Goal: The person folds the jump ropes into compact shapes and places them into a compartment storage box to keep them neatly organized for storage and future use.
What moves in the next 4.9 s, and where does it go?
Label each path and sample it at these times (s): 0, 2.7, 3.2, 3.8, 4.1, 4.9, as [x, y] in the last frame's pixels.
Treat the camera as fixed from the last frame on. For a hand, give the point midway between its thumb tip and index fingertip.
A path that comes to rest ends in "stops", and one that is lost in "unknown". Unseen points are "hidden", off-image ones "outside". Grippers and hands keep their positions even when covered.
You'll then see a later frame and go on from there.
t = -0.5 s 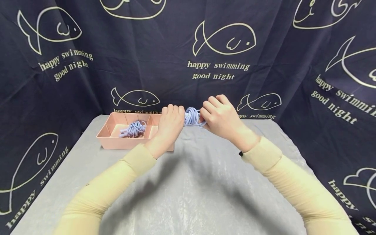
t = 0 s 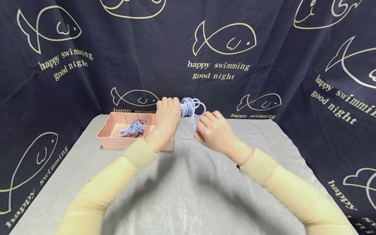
light blue jump rope: [187, 107] [205, 113] [207, 116] [217, 148] [213, 150] [203, 133]
left hand: [179, 104] [195, 106] [197, 110] [211, 132] [206, 137] [194, 125]

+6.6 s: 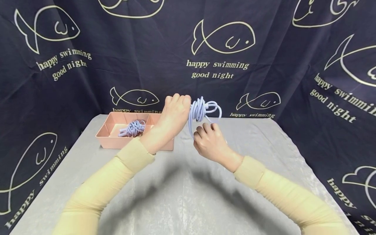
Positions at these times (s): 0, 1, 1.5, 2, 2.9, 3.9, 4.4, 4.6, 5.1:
light blue jump rope: [199, 110] [205, 146] [201, 146] [196, 131] [191, 113] [197, 120] [198, 122] [197, 119] [195, 118]
left hand: [189, 103] [198, 135] [195, 136] [188, 123] [182, 109] [186, 114] [187, 117] [186, 115] [184, 113]
right hand: [202, 136] [213, 115] [216, 106] [213, 112] [202, 135] [211, 127] [221, 121] [222, 119] [219, 121]

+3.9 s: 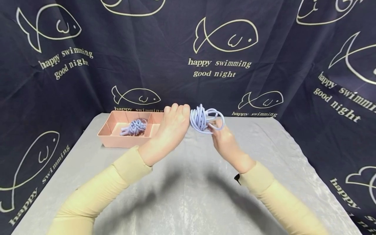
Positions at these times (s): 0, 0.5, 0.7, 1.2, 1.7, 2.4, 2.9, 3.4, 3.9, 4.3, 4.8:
light blue jump rope: [199, 119] [199, 121] [199, 118] [197, 117] [196, 118] [192, 119] [187, 119] [189, 122] [199, 128] [198, 131] [195, 130]
left hand: [188, 113] [188, 116] [188, 114] [186, 112] [185, 113] [182, 115] [177, 114] [179, 114] [191, 119] [191, 122] [186, 127]
right hand: [213, 126] [223, 120] [224, 118] [221, 120] [218, 123] [221, 122] [229, 126] [229, 134] [207, 130] stops

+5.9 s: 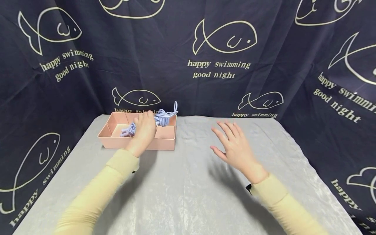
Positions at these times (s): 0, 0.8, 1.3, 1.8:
light blue jump rope: [162, 118] [164, 123] [167, 122] [167, 127]

